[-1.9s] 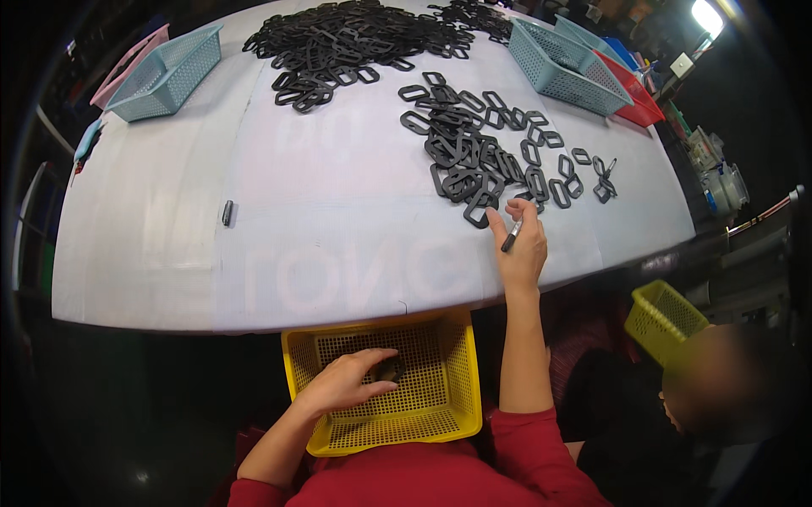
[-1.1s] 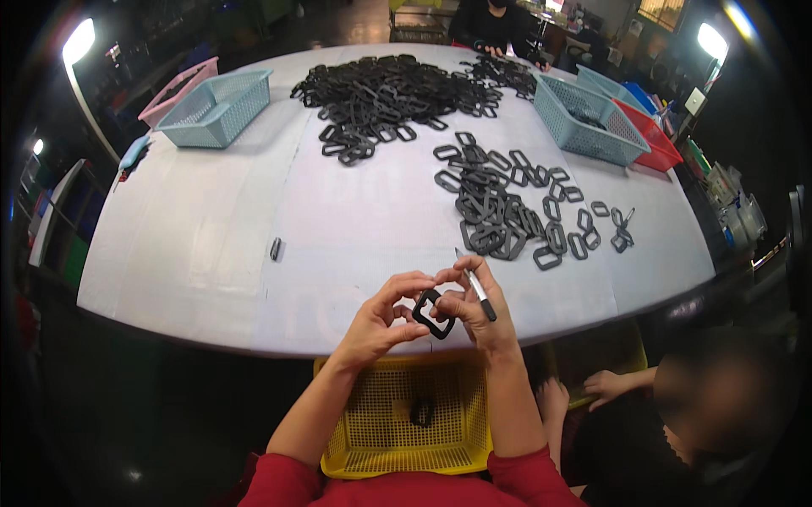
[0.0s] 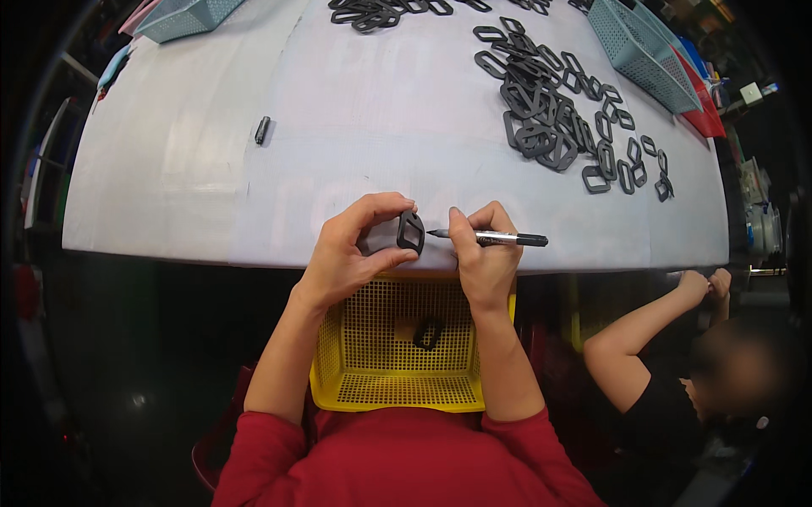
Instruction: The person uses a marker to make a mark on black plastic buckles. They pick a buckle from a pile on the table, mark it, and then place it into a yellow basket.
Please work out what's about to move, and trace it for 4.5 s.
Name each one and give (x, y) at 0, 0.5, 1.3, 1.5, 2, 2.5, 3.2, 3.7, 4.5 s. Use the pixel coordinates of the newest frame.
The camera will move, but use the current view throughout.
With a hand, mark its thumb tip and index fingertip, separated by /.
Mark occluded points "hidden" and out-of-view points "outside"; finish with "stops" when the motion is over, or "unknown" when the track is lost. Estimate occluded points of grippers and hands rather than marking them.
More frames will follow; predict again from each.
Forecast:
black plastic buckle: (411, 232) (411, 231) (414, 231) (412, 232) (413, 232) (430, 252) (408, 235) (408, 242) (408, 245)
left hand: (412, 256)/(409, 208) (413, 255)/(411, 205) (415, 258)/(416, 206) (414, 258)/(415, 206) (415, 259)/(416, 206) (425, 272)/(433, 202) (421, 263)/(404, 197) (416, 272)/(408, 210) (420, 273)/(411, 212)
right hand: (451, 214)/(466, 236) (447, 214)/(462, 236) (449, 214)/(465, 234) (446, 216)/(462, 236) (445, 215)/(460, 234) (451, 234)/(447, 214) (467, 208)/(464, 201) (440, 223)/(456, 242) (447, 224)/(456, 235)

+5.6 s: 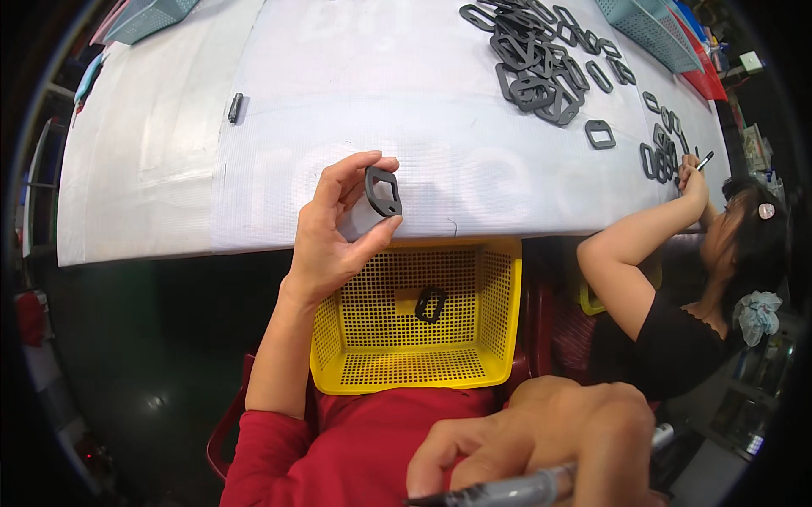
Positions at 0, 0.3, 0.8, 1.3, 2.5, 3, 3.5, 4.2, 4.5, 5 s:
black and silver marker pen: (520, 489) (554, 452) (471, 206) hidden (480, 200) (495, 211) (542, 243) (491, 267) (481, 222) (480, 203)
black plastic buckle: (383, 191) (382, 205) (389, 212) (392, 214) (394, 203) (402, 302) (426, 338) (415, 292) (395, 244) (387, 219)
left hand: (395, 222)/(380, 156) (390, 228)/(382, 171) (392, 235)/(393, 177) (393, 237)/(393, 178) (412, 241)/(401, 161) (378, 193)/(384, 172) (416, 336)/(411, 321) (397, 290)/(392, 281) (408, 295)/(392, 184) (394, 235)/(383, 178)
right hand: outside (668, 451)/(612, 389) (427, 189)/(443, 207) unknown

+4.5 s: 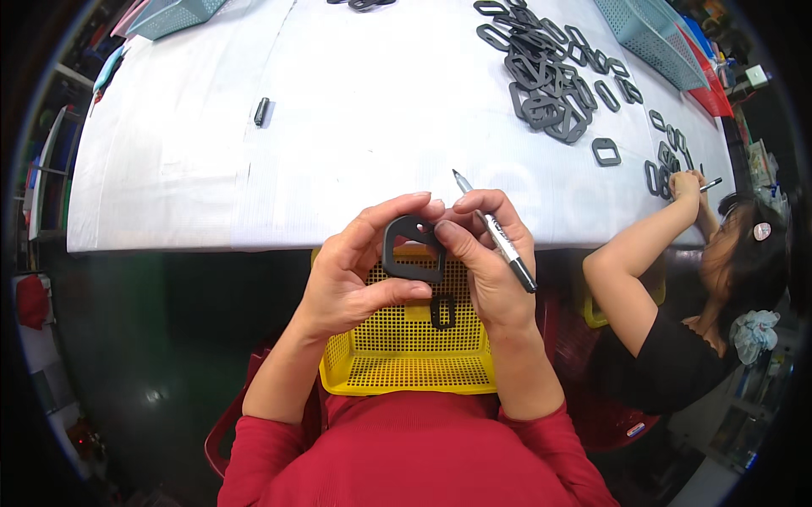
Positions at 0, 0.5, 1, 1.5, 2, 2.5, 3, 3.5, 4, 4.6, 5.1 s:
black and silver marker pen: (496, 233) (495, 216) (479, 215) (478, 215) (575, 200) (542, 135) (468, 197) (486, 187) (513, 179) (517, 183) (513, 194)
black plastic buckle: (414, 250) (404, 227) (413, 232) (416, 236) (422, 308) stops
black plastic buckle: hidden hidden hidden hidden hidden hidden (421, 196) (414, 181) (419, 183) (422, 191) (418, 204)
left hand: (426, 297)/(416, 194) (413, 242)/(406, 188) (404, 243)/(410, 188) (405, 243)/(411, 188) (411, 316)/(431, 254) (416, 265)/(426, 234) (426, 226)/(417, 167) (427, 198)/(412, 141) (431, 205)/(415, 154) (428, 213)/(416, 164) (428, 226)/(419, 178)
right hand: (448, 226)/(456, 206) (457, 196)/(465, 213) (441, 197)/(455, 219) (440, 198)/(453, 219) (555, 158)/(559, 147) (515, 126)/(543, 107) (421, 211)/(434, 180) (452, 179)/(457, 154) (494, 163)/(481, 154) (485, 171)/(486, 163) (477, 172)/(485, 170)

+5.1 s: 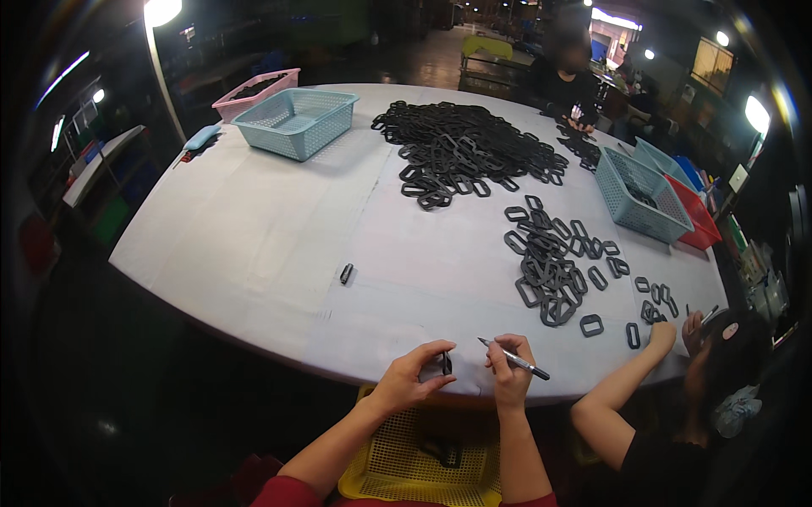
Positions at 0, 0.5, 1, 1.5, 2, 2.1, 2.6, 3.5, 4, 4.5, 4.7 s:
black and silver marker pen: (515, 360) (511, 359) (500, 367) (496, 365) (496, 365) (496, 365) (503, 372) (495, 361) (485, 361) (485, 361) (494, 361)
left hand: (451, 380)/(450, 346) (449, 379)/(443, 339) (443, 387)/(444, 350) (444, 386)/(444, 348) (445, 387)/(445, 348) (445, 387)/(446, 347) (443, 383)/(459, 352) (440, 382)/(433, 342) stops
right hand: (491, 345)/(497, 343) (489, 345)/(495, 348) (470, 350)/(480, 369) (467, 351)/(477, 369) (466, 351)/(477, 368) (467, 351)/(477, 368) (469, 361)/(466, 348) (465, 348)/(470, 357) (456, 349)/(465, 363) (454, 350)/(465, 363) (466, 348)/(470, 358)

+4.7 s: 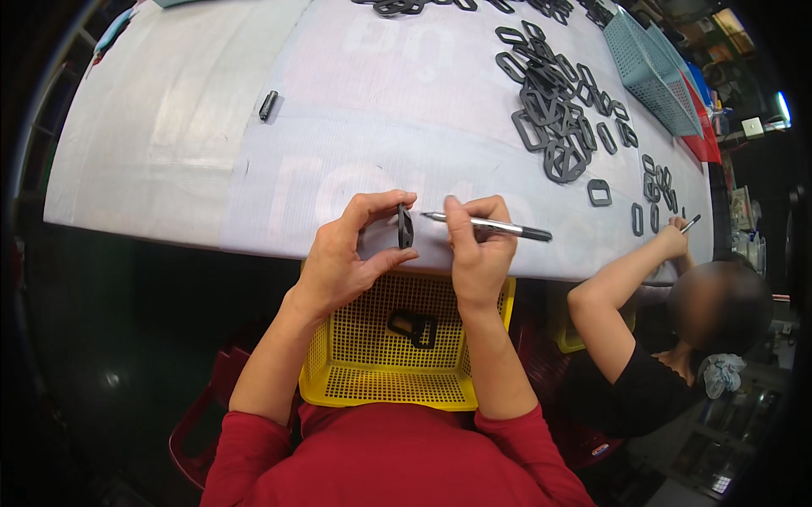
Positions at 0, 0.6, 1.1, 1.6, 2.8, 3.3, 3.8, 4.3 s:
black and silver marker pen: (488, 226) (508, 235) (498, 232) (475, 233) (517, 230) (491, 231) (478, 242) (475, 243)
black plastic buckle: (405, 226) (424, 223) (398, 228) (397, 235) (445, 230) (396, 233) (397, 246) (399, 248)
left hand: (413, 255)/(404, 198) (437, 263)/(436, 186) (407, 257)/(408, 196) (405, 261)/(411, 200) (433, 258)/(432, 186) (409, 261)/(401, 205) (405, 270)/(406, 217) (405, 271)/(406, 218)
right hand: (449, 203)/(455, 217) (465, 223)/(468, 208) (461, 214)/(462, 222) (434, 220)/(443, 233) (476, 214)/(482, 200) (452, 215)/(459, 223) (439, 228)/(452, 246) (434, 230)/(450, 248)

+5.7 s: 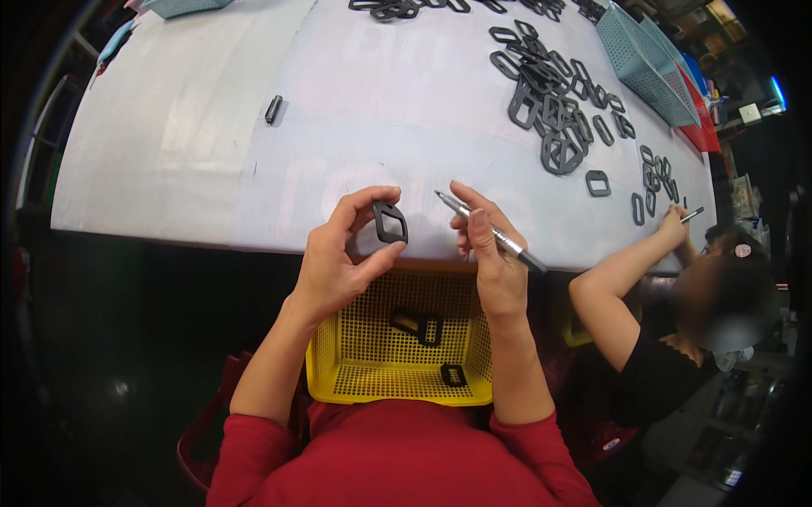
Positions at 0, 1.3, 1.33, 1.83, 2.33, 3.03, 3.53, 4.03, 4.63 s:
black and silver marker pen: (492, 233) (489, 225) (493, 229) (483, 221) (477, 229) (475, 228) (499, 225) (493, 219) (474, 221)
black plastic buckle: (391, 223) (397, 232) (397, 230) (426, 216) (401, 232) (403, 231) (423, 220) (403, 222) (403, 227)
left hand: (401, 248)/(393, 191) (401, 260)/(391, 183) (402, 260)/(390, 179) (425, 259)/(416, 175) (411, 262)/(401, 202) (414, 261)/(404, 201) (423, 251)/(417, 181) (406, 251)/(405, 192) (401, 255)/(405, 198)
right hand: (464, 214)/(450, 203) (455, 210)/(456, 206) (458, 209)/(457, 198) (444, 204)/(437, 184) (439, 210)/(453, 229) (437, 211)/(450, 228) (452, 214)/(463, 204) (459, 205)/(457, 207) (435, 209)/(446, 226)

